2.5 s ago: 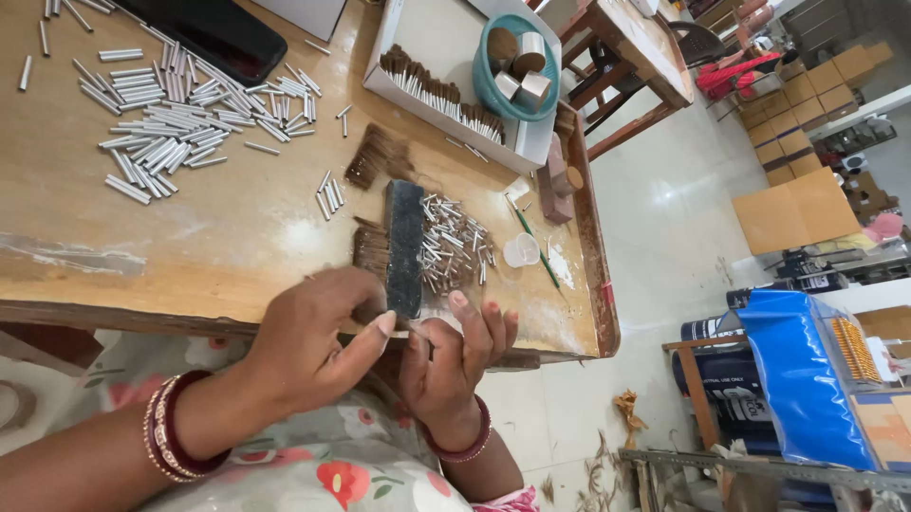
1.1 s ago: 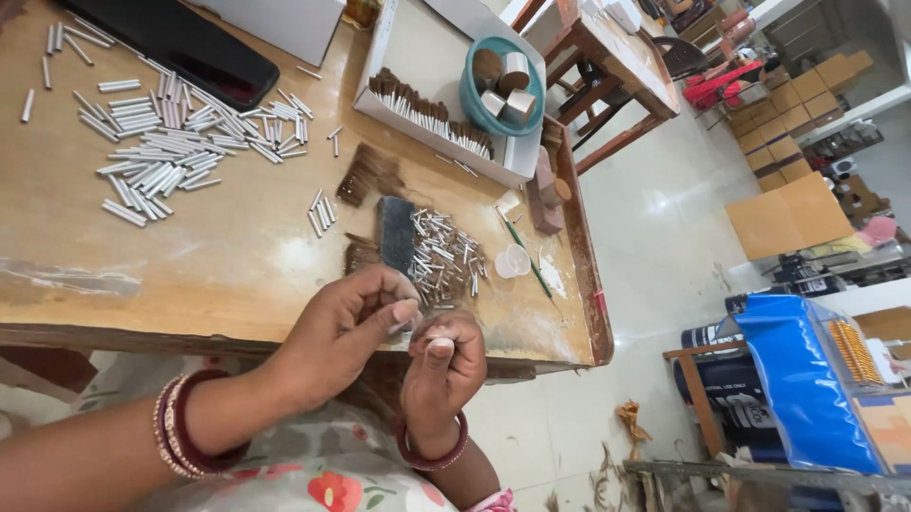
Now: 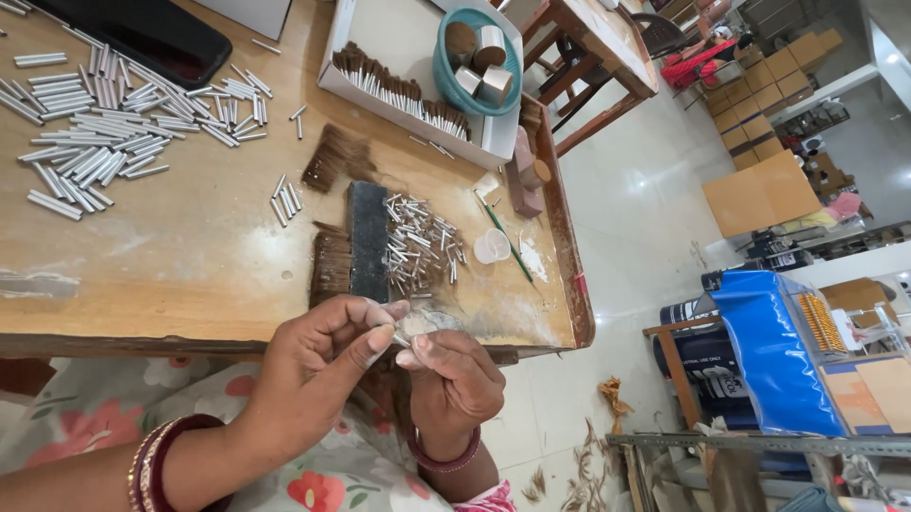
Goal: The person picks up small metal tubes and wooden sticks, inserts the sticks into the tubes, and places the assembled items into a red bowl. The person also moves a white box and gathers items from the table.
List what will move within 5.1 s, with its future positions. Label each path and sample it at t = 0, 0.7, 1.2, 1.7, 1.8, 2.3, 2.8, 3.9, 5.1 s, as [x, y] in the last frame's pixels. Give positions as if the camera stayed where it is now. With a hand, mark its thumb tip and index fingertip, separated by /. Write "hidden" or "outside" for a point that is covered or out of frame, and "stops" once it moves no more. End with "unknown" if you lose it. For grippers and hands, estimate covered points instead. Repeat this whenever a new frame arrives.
tuft of brown bristles: hidden hidden hidden hidden hidden hidden [375, 334] [413, 330] [410, 341]
left hand: [381, 336]/[388, 336] [381, 345]/[390, 345] [334, 321]/[333, 232] [292, 295]/[256, 221] [298, 316]/[288, 253] [326, 322]/[320, 304] [373, 338]/[354, 344] [146, 175]/[147, 167] [378, 324]/[388, 329]
right hand: [412, 342]/[422, 342] [403, 344]/[414, 350] [370, 324]/[383, 304] [334, 334]/[336, 322] [336, 323]/[333, 318] [344, 311]/[346, 304] [383, 351]/[396, 338] [423, 337]/[428, 327] [408, 342]/[423, 341]

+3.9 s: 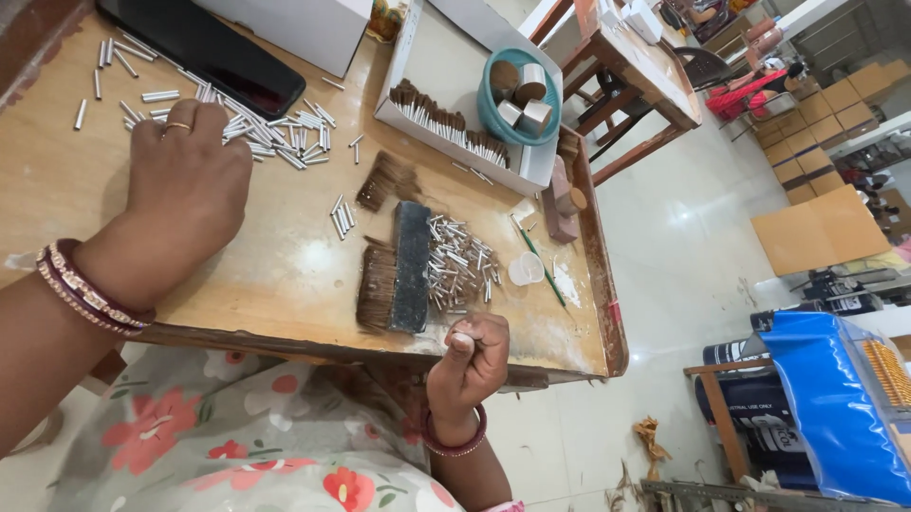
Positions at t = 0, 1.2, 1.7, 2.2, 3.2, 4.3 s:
left hand: [226, 177]/[227, 169] [420, 322]/[428, 328] [421, 331]/[425, 332] [417, 338]/[428, 337] [373, 322]/[381, 268] [368, 318]/[363, 301]
right hand: [461, 338]/[464, 330] [447, 340]/[462, 340] [452, 342]/[463, 342] [433, 346]/[450, 340] [410, 327]/[425, 303] [384, 306]/[387, 301]

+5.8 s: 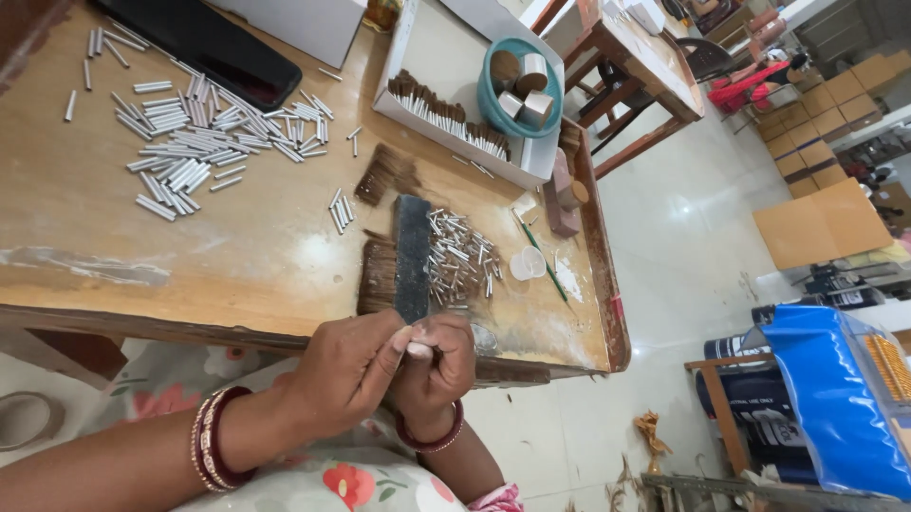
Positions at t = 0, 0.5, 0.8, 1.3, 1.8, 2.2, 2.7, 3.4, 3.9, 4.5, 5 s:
tuft of brown bristles: [414, 334] [450, 335] [438, 338] [443, 340] [441, 346] hidden hidden hidden hidden hidden hidden
tuft of brown bristles: hidden hidden hidden hidden hidden hidden hidden hidden hidden [401, 342] [398, 316]
left hand: [406, 337]/[394, 346] [220, 181]/[222, 165] [413, 309]/[417, 298] [415, 321]/[420, 322] [414, 333]/[420, 331] [418, 344]/[421, 346] [415, 343]/[420, 335] [381, 308]/[372, 239] [359, 325]/[358, 295] [395, 324]/[381, 309] [384, 320]/[377, 323]
right hand: [415, 333]/[420, 334] [459, 338]/[462, 331] [450, 344]/[447, 334] [448, 347]/[453, 336] [433, 354]/[458, 341] [444, 344]/[452, 343] [429, 345]/[438, 344] [397, 329]/[413, 321] [376, 313]/[380, 301] [418, 342]/[431, 331] [458, 338]/[454, 331]

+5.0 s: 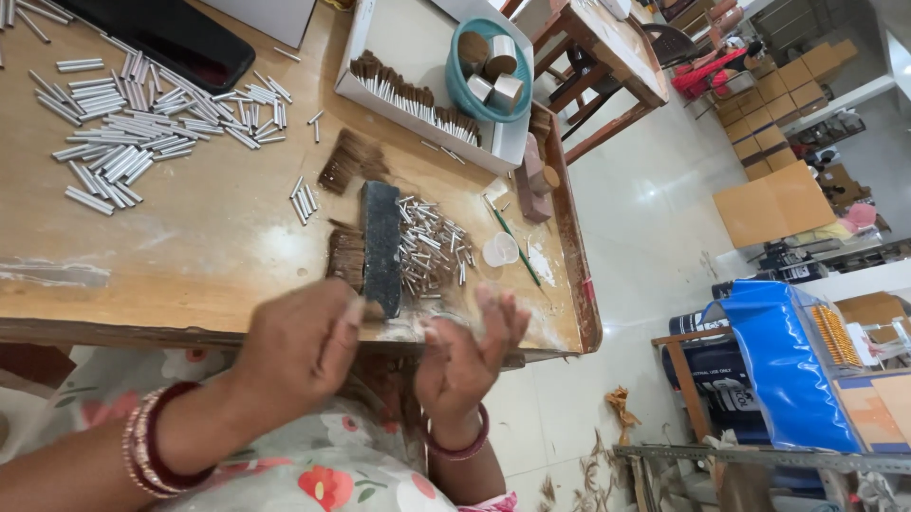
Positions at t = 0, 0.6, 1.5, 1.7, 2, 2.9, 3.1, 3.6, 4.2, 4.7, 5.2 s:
small silver metal tube: hidden hidden hidden [402, 311] [412, 320] [411, 336] [414, 342] [411, 344] [404, 341] hidden hidden
tuft of brown bristles: [372, 309] [395, 331] [429, 322] [418, 327] [425, 328] [424, 344] hidden hidden hidden hidden hidden
left hand: [357, 313]/[349, 317] [386, 335]/[370, 347] [241, 169]/[234, 168] [391, 297]/[396, 294] [397, 311]/[402, 312] [390, 332]/[398, 328] [395, 337]/[402, 335] [392, 346]/[402, 340] [387, 337]/[393, 337] [391, 336]/[386, 320] [340, 323]/[350, 271]
right hand: [435, 328]/[431, 321] [396, 339]/[398, 328] [438, 326]/[438, 319] [439, 332]/[430, 326] [441, 340]/[435, 329] [425, 347]/[440, 346] [421, 346]/[436, 344] [412, 349]/[427, 346] [396, 361]/[419, 333] [410, 365]/[429, 329] [387, 320]/[397, 305]

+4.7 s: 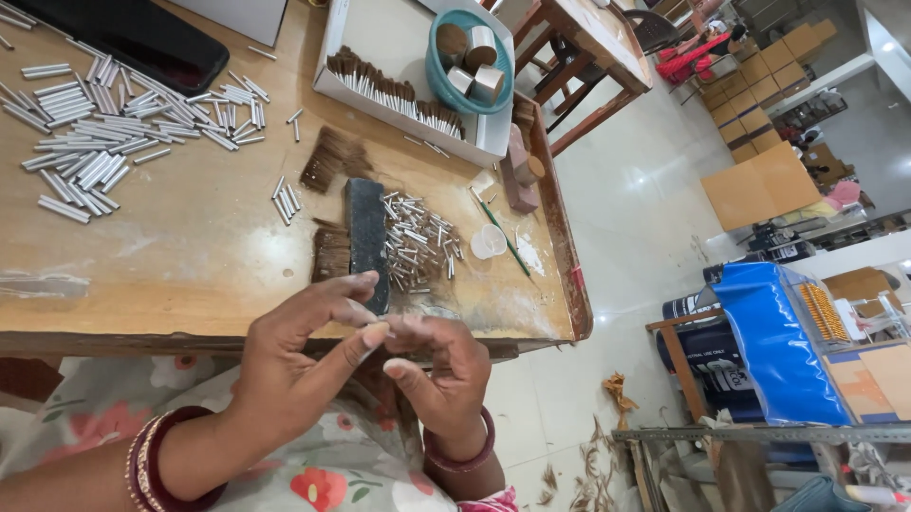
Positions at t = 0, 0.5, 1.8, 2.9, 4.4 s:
tuft of brown bristles: hidden hidden [338, 304] [410, 325] [397, 336]
left hand: [372, 335]/[367, 319] [325, 323]/[333, 270] [320, 316]/[319, 301] [225, 197]/[231, 195] [374, 326]/[380, 323]
right hand: [393, 363]/[412, 326] [371, 319]/[380, 302] [378, 302]/[382, 293] [422, 330]/[424, 324] [388, 336]/[406, 330]

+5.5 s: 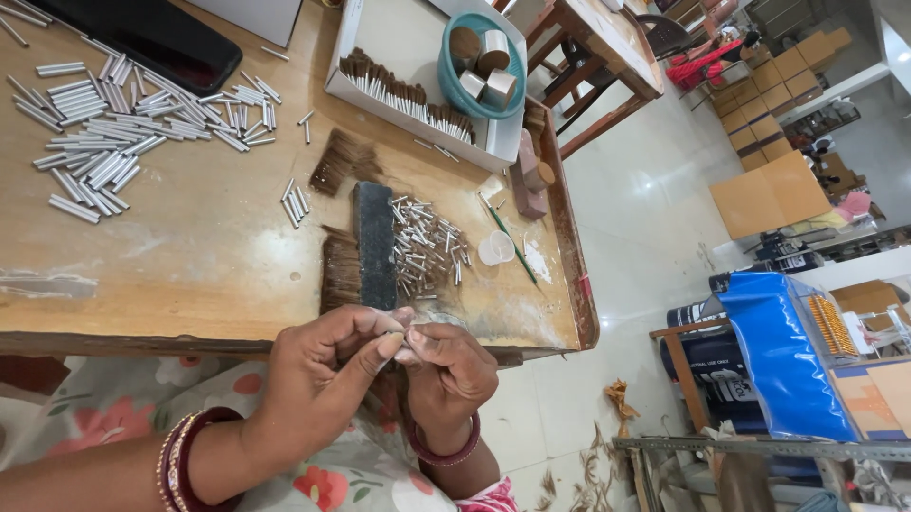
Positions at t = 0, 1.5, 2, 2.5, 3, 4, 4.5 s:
tuft of brown bristles: hidden hidden [343, 301] [378, 328] [361, 314] [413, 320] [423, 315]
left hand: [388, 343]/[395, 342] [317, 323]/[314, 276] [325, 314]/[323, 299] [374, 334]/[361, 340] [355, 324]/[344, 335] [120, 177]/[117, 175] [108, 173]/[100, 176]
right hand: [403, 338]/[417, 343] [341, 305]/[346, 304] [386, 300]/[388, 292] [387, 335]/[378, 325] [368, 354]/[384, 311] [422, 326]/[426, 316] [431, 317]/[436, 310]

